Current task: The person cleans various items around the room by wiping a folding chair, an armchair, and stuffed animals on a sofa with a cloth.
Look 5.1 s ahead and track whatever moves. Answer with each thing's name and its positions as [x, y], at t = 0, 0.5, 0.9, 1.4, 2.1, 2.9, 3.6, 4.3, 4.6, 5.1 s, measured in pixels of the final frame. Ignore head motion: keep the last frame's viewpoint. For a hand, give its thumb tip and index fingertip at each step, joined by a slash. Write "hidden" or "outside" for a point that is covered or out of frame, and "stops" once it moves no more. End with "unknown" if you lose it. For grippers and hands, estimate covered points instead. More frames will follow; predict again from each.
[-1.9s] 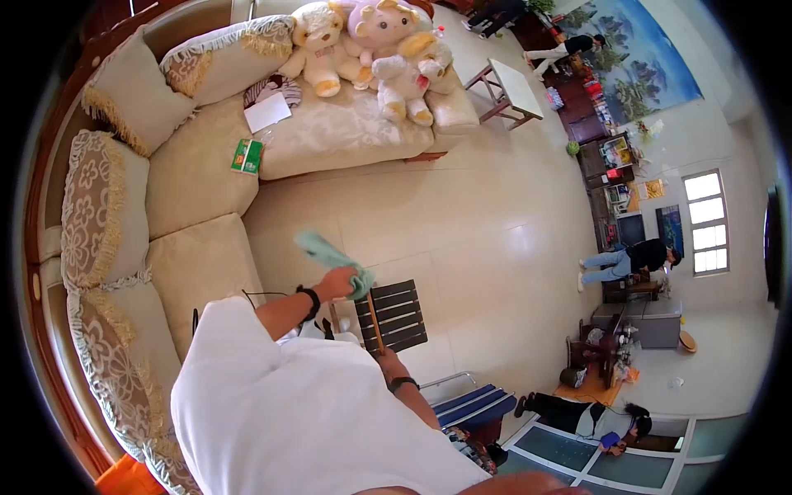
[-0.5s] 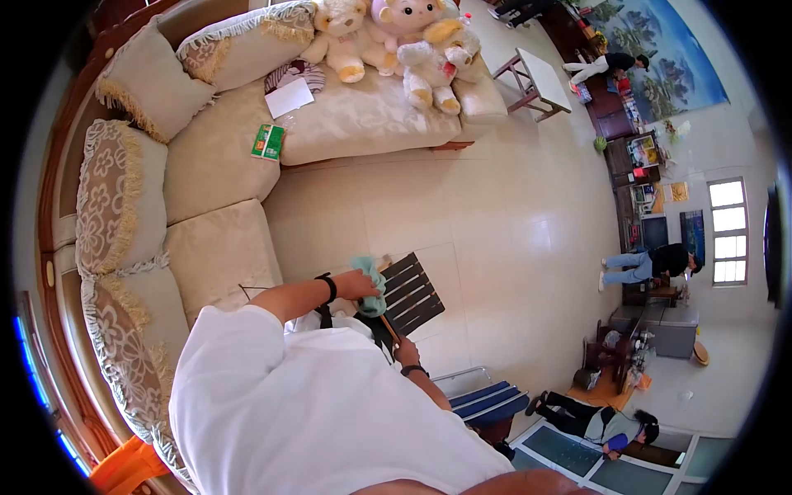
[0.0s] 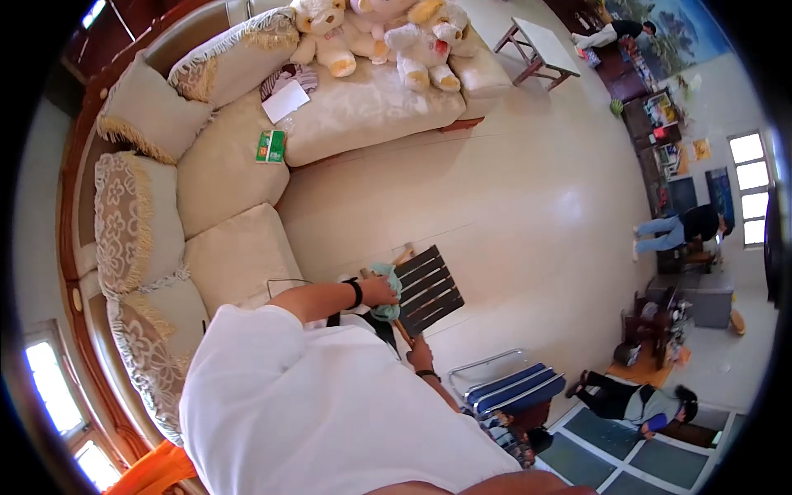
light green cloth: [386, 292] [390, 299] [392, 315] [393, 346] [415, 354] [416, 370] [402, 367] [383, 363] [399, 383] [475, 469]
wooden folding chair with black slats: [418, 295] [425, 298] [416, 297] [415, 299] [411, 308] [407, 301] [401, 300] [400, 294] [399, 283] [399, 283]
left hand: [379, 303]/[394, 303] [380, 303]/[402, 298] [353, 306]/[376, 301] [352, 304]/[369, 297] [355, 305]/[367, 298] [391, 363]/[403, 356] [381, 357]/[395, 357] [371, 342]/[383, 344] [370, 339]/[381, 334] [405, 414]/[406, 410]
right hand: [409, 353]/[414, 334] [385, 311]/[396, 287] [400, 344]/[402, 325] [386, 342]/[390, 338] [387, 361]/[399, 345] [418, 375]/[414, 369] [401, 374]/[402, 366] [379, 367]/[387, 364] [398, 390]/[400, 380] [477, 471]/[487, 470]

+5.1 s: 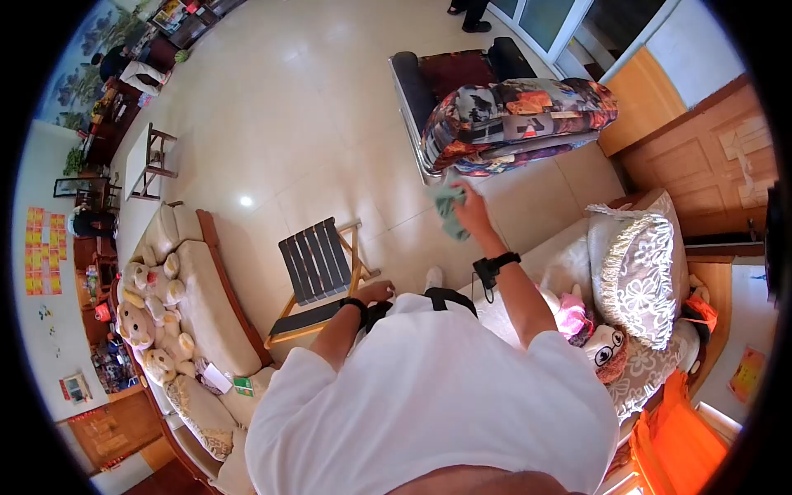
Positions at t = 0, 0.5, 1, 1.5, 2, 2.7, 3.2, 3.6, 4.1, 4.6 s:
light green cloth: [449, 207] [487, 145] [537, 136] [582, 154] [537, 150] [595, 142] [593, 142] [535, 150] [495, 165] [534, 150]
left hand: [391, 294]/[393, 288] [451, 204]/[458, 188] [522, 156]/[526, 139] [527, 153]/[528, 143] [533, 156]/[529, 146] [596, 157]/[584, 137] [596, 135]/[587, 137] [538, 150]/[528, 156] [492, 172]/[498, 176] [536, 169]/[530, 177]
right hand: [456, 201]/[455, 184] [504, 143]/[498, 120] [548, 147]/[554, 126] [593, 146]/[594, 127] [555, 155]/[544, 145] [600, 147]/[589, 125] [594, 140]/[587, 127] [541, 149]/[535, 135] [501, 161]/[504, 148] [538, 147]/[532, 139]

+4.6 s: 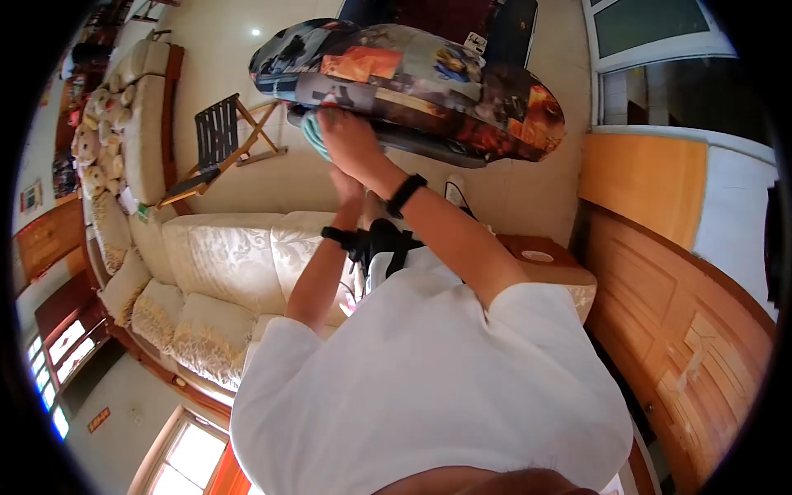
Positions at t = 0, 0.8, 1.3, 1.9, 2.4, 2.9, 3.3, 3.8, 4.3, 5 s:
light green cloth: [316, 134] [458, 172] [381, 152] [287, 118] [315, 123] [411, 148] [476, 168] [499, 150] [488, 125] [497, 116]
left hand: [353, 151]/[352, 155] [480, 214]/[482, 209] [409, 187]/[406, 162] [304, 142]/[296, 115] [314, 132]/[308, 112] [407, 142]/[407, 118] [471, 166]/[473, 147] [474, 165]/[479, 155] [476, 157]/[476, 135] [479, 112]/[479, 83]
right hand: [329, 131]/[327, 118] [476, 176]/[479, 152] [405, 177]/[391, 134] [329, 149]/[308, 117] [384, 180]/[361, 163] [510, 147]/[489, 117] [614, 120]/[610, 107] [551, 127]/[541, 85] [545, 128]/[537, 84] [563, 119]/[552, 103]

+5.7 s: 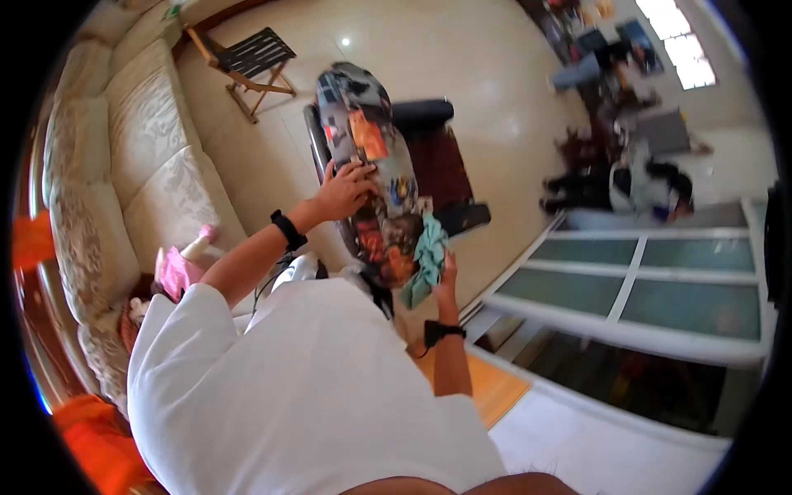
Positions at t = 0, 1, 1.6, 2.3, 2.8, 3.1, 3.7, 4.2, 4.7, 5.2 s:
light green cloth: [427, 257] [382, 247] [327, 195] [370, 233] [354, 212] [331, 177] [325, 164] [309, 132] [308, 113] [292, 105]
left hand: [364, 196]/[372, 187] [383, 211]/[389, 177] [335, 163]/[321, 145] [368, 210]/[348, 184] [354, 190]/[344, 153] [324, 161]/[326, 141] [325, 159]/[323, 138] [319, 129]/[315, 120] [313, 106]/[319, 110] [289, 102]/[294, 103]
right hand: [433, 254]/[439, 239] [375, 233]/[380, 203] [356, 248]/[353, 243] [407, 267]/[391, 267] [358, 252]/[356, 246] [325, 210]/[331, 195] [323, 211]/[325, 198] [307, 146]/[315, 148] [297, 125]/[309, 138] [304, 121]/[306, 125]

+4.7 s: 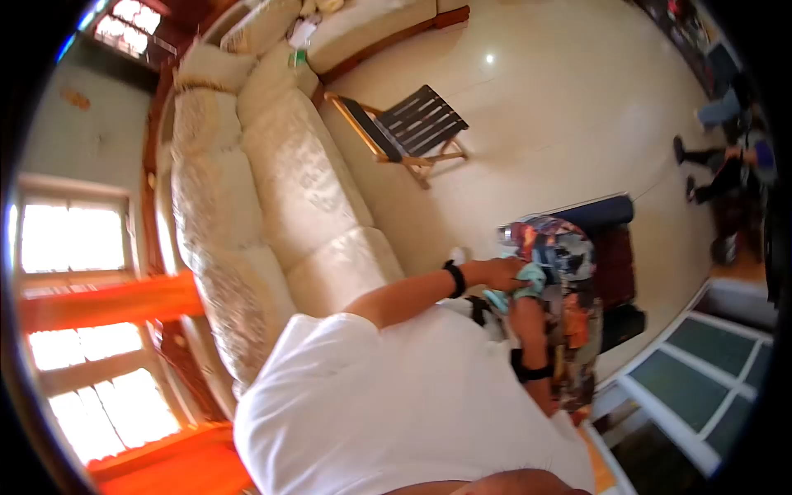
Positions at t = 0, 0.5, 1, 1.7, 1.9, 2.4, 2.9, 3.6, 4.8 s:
light green cloth: [520, 285] [499, 261] [502, 250] [415, 167] [376, 139] [380, 137] [362, 123] [376, 139] [384, 110]
left hand: [529, 289]/[530, 280] [500, 269]/[502, 263] [482, 253]/[480, 250] [402, 169]/[401, 159] [363, 138]/[358, 131] [370, 132]/[366, 124] [353, 118]/[355, 115] [357, 142]/[366, 135] [363, 107]/[369, 105]
right hand: [508, 298]/[518, 309] [511, 278]/[512, 282] [509, 273]/[514, 274] [423, 189]/[423, 182] [387, 154]/[389, 149] [389, 146]/[389, 146] [353, 135]/[359, 132] [365, 156]/[371, 155] [385, 129]/[389, 129]

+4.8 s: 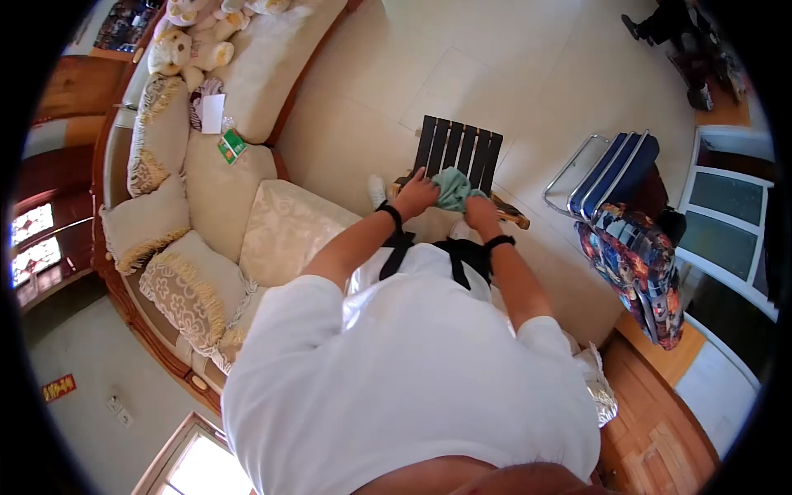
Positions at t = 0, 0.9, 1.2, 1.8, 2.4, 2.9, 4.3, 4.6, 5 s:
light green cloth: [453, 189] [405, 172] [434, 192] [439, 214] [395, 180] [440, 194] [387, 150] [391, 195] [361, 133]
left hand: [425, 199]/[432, 193] [381, 189]/[392, 167] [389, 191]/[403, 164] [370, 200]/[379, 185] [365, 190]/[378, 182] [362, 186]/[373, 185] [347, 154]/[362, 150] [309, 116]/[316, 112] [273, 55]/[283, 48]
right hand: [469, 214]/[471, 210] [413, 201]/[417, 198] [458, 223]/[460, 218] [451, 242]/[458, 231] [405, 217]/[413, 210] [445, 217]/[450, 215] [400, 177]/[409, 178] [391, 213]/[399, 210] [372, 140]/[381, 142]

